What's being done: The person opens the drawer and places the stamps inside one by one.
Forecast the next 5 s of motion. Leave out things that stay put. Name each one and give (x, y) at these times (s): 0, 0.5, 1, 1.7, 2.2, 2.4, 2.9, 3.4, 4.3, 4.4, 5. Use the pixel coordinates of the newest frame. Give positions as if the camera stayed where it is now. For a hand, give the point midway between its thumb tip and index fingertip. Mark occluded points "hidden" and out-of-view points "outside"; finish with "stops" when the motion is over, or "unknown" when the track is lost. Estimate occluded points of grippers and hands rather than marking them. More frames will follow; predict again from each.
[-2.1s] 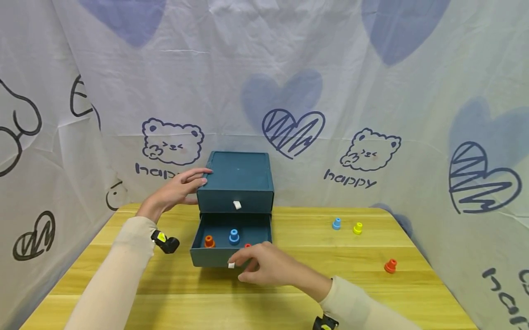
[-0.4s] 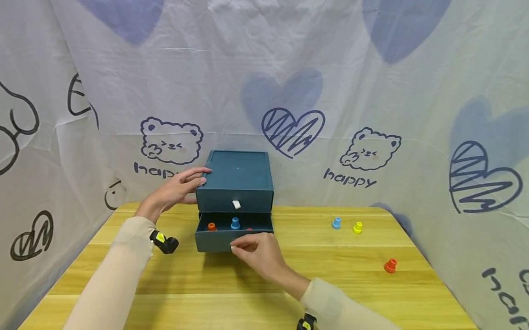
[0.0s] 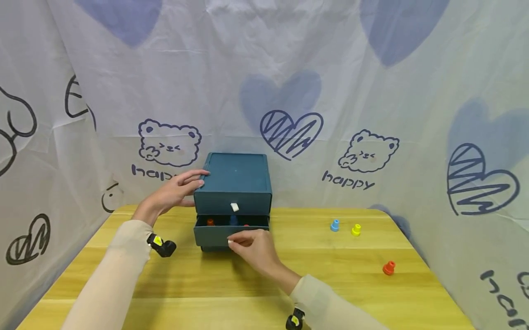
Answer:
teal drawer with white pull tab: (218, 249) (218, 249) (218, 249) (218, 249) (218, 249) (218, 249) (218, 249) (230, 243) (231, 242) (231, 243) (231, 250)
right hand: (229, 236) (230, 230) (230, 228) (231, 226) (235, 230) (237, 233) (236, 240) (232, 244) (233, 245) (233, 246) (233, 256)

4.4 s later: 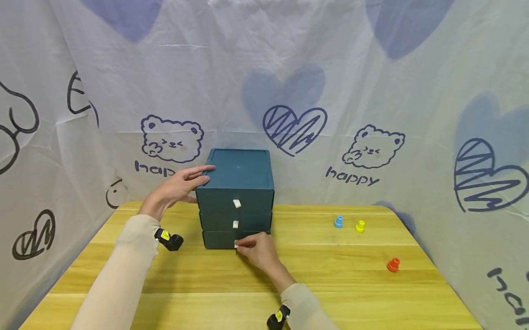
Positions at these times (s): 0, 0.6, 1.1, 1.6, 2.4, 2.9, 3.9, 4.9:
teal drawer with white pull tab: (234, 240) (235, 246) (235, 251) (233, 256) (234, 261) stops
right hand: (236, 243) (236, 252) (236, 260) (232, 269) (231, 283) (231, 284) (280, 257) (348, 245)

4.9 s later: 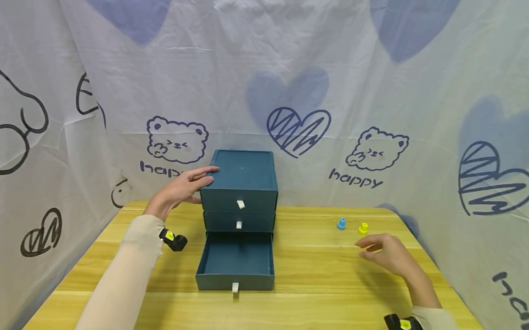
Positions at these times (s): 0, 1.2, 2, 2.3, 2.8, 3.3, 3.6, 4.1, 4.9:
red stamp: (397, 268) (397, 268) (397, 267) (396, 266) (393, 265) (387, 263) (385, 263) (383, 261) (381, 261)
right hand: (351, 246) (382, 251) (385, 262) (384, 261) (380, 257) (373, 255) (372, 256) (370, 256) (367, 256)

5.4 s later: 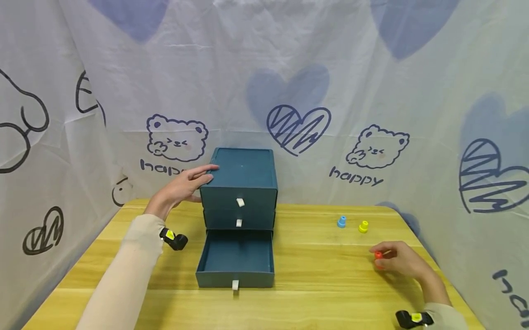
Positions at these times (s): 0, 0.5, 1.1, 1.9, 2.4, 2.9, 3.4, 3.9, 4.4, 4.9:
red stamp: (379, 258) (358, 252) (329, 251) (297, 249) (281, 249) (266, 246) (253, 243) (243, 243) (235, 246) (223, 248)
right hand: (365, 253) (345, 247) (318, 246) (289, 247) (273, 245) (260, 242) (248, 239) (238, 239) (231, 243) (220, 244)

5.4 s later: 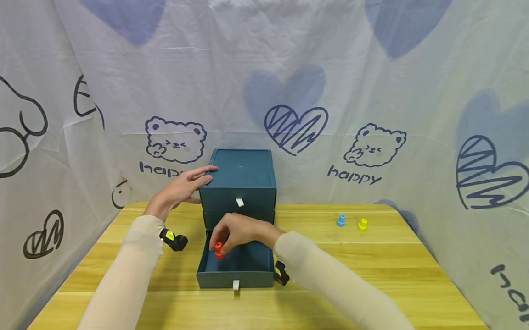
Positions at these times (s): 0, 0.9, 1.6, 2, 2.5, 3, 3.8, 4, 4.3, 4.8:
red stamp: (219, 250) (218, 254) (209, 268) stops
right hand: (217, 247) (217, 250) (215, 249) (219, 246) (233, 241) (257, 232) (306, 218) (313, 216) (321, 213) (330, 210)

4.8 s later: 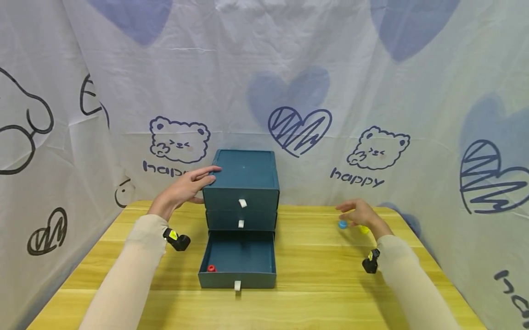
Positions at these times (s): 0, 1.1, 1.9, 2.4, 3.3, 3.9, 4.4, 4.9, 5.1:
light blue stamp: (343, 224) (341, 222) (341, 224) (339, 222) (330, 213) (319, 219) (308, 224) (296, 229) (291, 230)
right hand: (332, 212) (335, 219) (336, 220) (334, 216) (324, 208) (313, 214) (302, 218) (290, 224) (286, 225)

